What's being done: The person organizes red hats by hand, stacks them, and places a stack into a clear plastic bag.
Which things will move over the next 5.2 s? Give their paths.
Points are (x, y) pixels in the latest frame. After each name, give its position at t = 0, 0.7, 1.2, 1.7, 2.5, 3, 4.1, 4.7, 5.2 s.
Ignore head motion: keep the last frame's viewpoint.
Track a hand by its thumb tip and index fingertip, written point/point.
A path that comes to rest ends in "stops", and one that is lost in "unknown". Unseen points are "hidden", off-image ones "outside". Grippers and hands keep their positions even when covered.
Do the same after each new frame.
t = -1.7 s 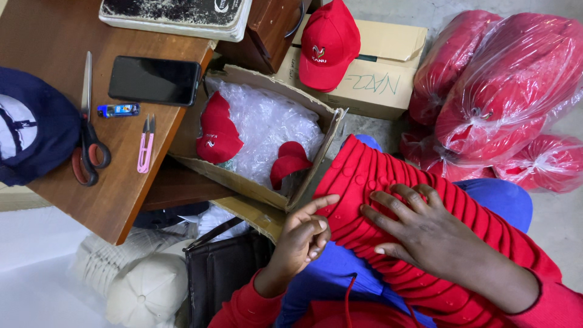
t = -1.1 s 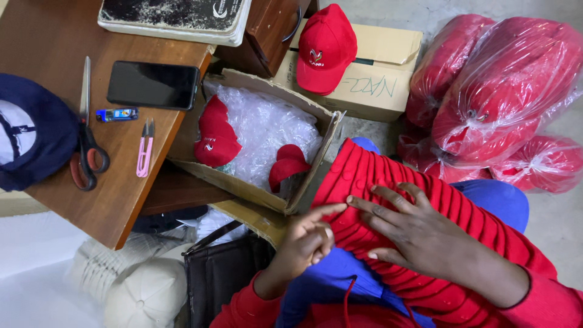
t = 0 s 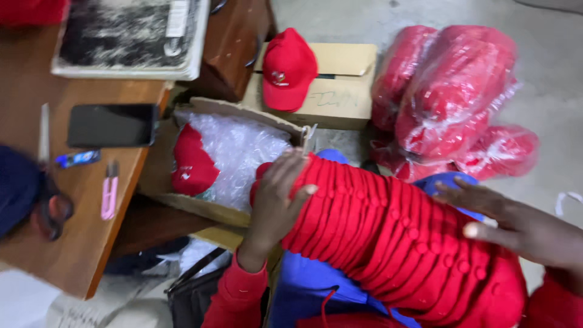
stack of red caps: (396, 239) (389, 241) (389, 249) (394, 251) (394, 253) (391, 252) (375, 242) (354, 220) (331, 210)
left hand: (313, 183)/(308, 157) (359, 251)/(366, 218) (360, 238)/(373, 229) (380, 249)/(391, 223) (379, 258)/(399, 235) (372, 241)/(387, 241) outside/(479, 295) unknown
right hand: (467, 233)/(440, 195) (432, 237)/(406, 203) (442, 247)/(418, 214) (449, 254)/(423, 220) (462, 254)/(433, 222) (451, 253)/(428, 221) (435, 221)/(409, 204) (326, 209)/(299, 182) (331, 204)/(309, 186)

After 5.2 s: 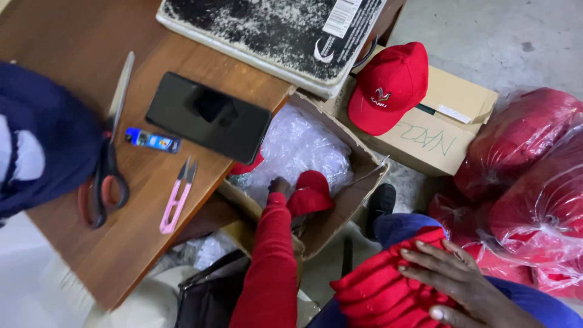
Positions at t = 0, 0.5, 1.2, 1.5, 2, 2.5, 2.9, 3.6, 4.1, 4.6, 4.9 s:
stack of red caps: (401, 287) (407, 286) outside stops
clear plastic bag: (296, 155) (301, 154) outside (525, 196) (489, 178) (520, 225) (487, 208) (497, 190) (395, 191) (396, 217) (391, 247)
left hand: (286, 182)/(283, 184) (290, 166)/(290, 166) (380, 159)/(380, 136) (508, 268)/(528, 226) (416, 192)/(418, 182) (476, 260)/(483, 201) (483, 222)/(477, 212) (442, 190)/(463, 159) (344, 200)/(342, 192) (320, 281)/(323, 262) (322, 312)/(325, 311)
right hand: (430, 311)/(405, 269) (435, 274)/(409, 248) outside (543, 242)/(574, 226) outside (577, 202)/(567, 202) (533, 221)/(538, 203) (523, 210)/(469, 207) (472, 194)/(469, 208) (474, 271)/(471, 268) (497, 309)/(485, 302)

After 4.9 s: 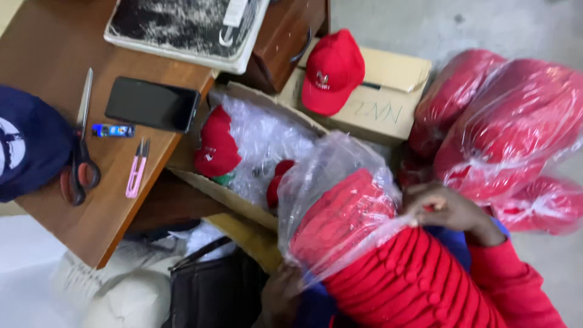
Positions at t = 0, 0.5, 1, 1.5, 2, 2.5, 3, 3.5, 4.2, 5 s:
stack of red caps: (387, 260) (387, 260) (387, 260) (434, 294) (434, 273) (434, 280) (424, 278) (429, 289) (442, 264) (435, 281)
clear plastic bag: (339, 202) (343, 199) (367, 205) (406, 209) (407, 189) (423, 228) (422, 232) (429, 249) (438, 238) (447, 264)
left hand: (297, 277)/(301, 277) (317, 285)/(316, 277) (364, 320)/(332, 321) (363, 316)/(352, 313) (378, 272)/(368, 273) (373, 316)/(370, 309) (378, 301)/(381, 294) (363, 306)/(367, 303) (387, 282)/(367, 230) (432, 292)/(434, 241)
right hand: (411, 224)/(405, 223) (403, 219)/(393, 207) (457, 236)/(448, 234) (492, 272)/(489, 273) (502, 226)/(497, 218) outside (478, 307)/outside outside (451, 275)/(488, 303) (527, 285)/(525, 286)

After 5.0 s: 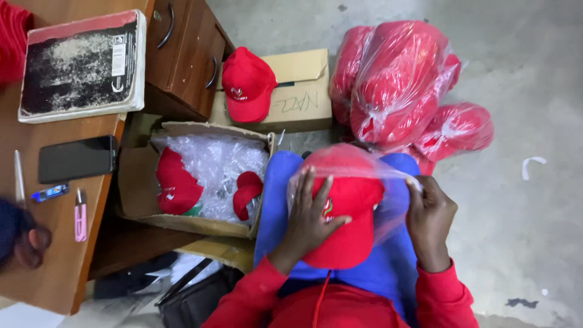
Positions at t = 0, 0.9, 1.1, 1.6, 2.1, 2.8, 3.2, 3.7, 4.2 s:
stack of red caps: (339, 205) (335, 170) stops
clear plastic bag: (351, 191) (339, 201) (337, 195) (337, 175) (337, 172) (346, 167) (337, 176) stops
left hand: (349, 217)/(331, 177) (283, 239)/(289, 233) (268, 235)/(274, 234) (272, 196)/(281, 164) (348, 197)/(334, 197) (280, 169)/(284, 166) (324, 201)/(331, 191) (332, 226)/(335, 213) (312, 208)/(318, 190)
right hand: (407, 182)/(408, 184) (398, 242)/(422, 271) (414, 237)/(435, 267) (428, 194)/(413, 194) (342, 188)/(343, 194) (415, 176)/(426, 193) (382, 196)/(383, 193) (361, 237)/(361, 222) (355, 231)/(371, 193)

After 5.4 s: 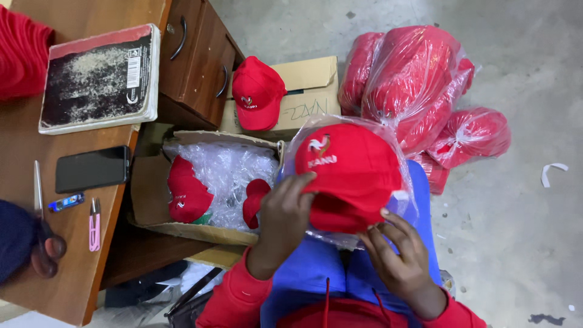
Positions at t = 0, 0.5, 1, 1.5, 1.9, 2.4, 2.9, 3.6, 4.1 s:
stack of red caps: (348, 178) (345, 180) (351, 180) (346, 178) (352, 181) (340, 175) (352, 178) (337, 173) (344, 173)
left hand: (310, 191)/(314, 176) (327, 205)/(329, 191) (341, 219)/(343, 203) (307, 180)/(301, 170) (351, 234)/(346, 200) (304, 182)/(295, 171) (331, 220)/(338, 202) (308, 190)/(296, 180) (327, 209)/(321, 192)
right hand: (362, 237)/(372, 230) (360, 240)/(357, 221) (367, 232)/(363, 226) (355, 245)/(354, 224) (369, 233)/(366, 226) (365, 233)/(368, 230) (368, 228)/(368, 230) (367, 234)/(366, 222) (354, 233)/(353, 217)

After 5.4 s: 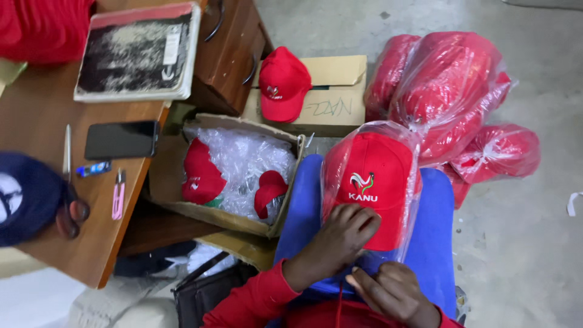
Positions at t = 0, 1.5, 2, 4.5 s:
stack of red caps: (372, 187) (366, 185) (396, 145) hidden
clear plastic bag: (372, 191) (366, 185) (400, 145) hidden
red cap: (270, 193) (252, 192) (293, 180) (262, 171)
left hand: (369, 243)/(378, 224) (262, 192)/(248, 186) (237, 163)/(248, 135) (260, 176)/(248, 172)
right hand: (354, 275)/(361, 268) (366, 203)/(387, 158) (422, 227)/(406, 181) unknown

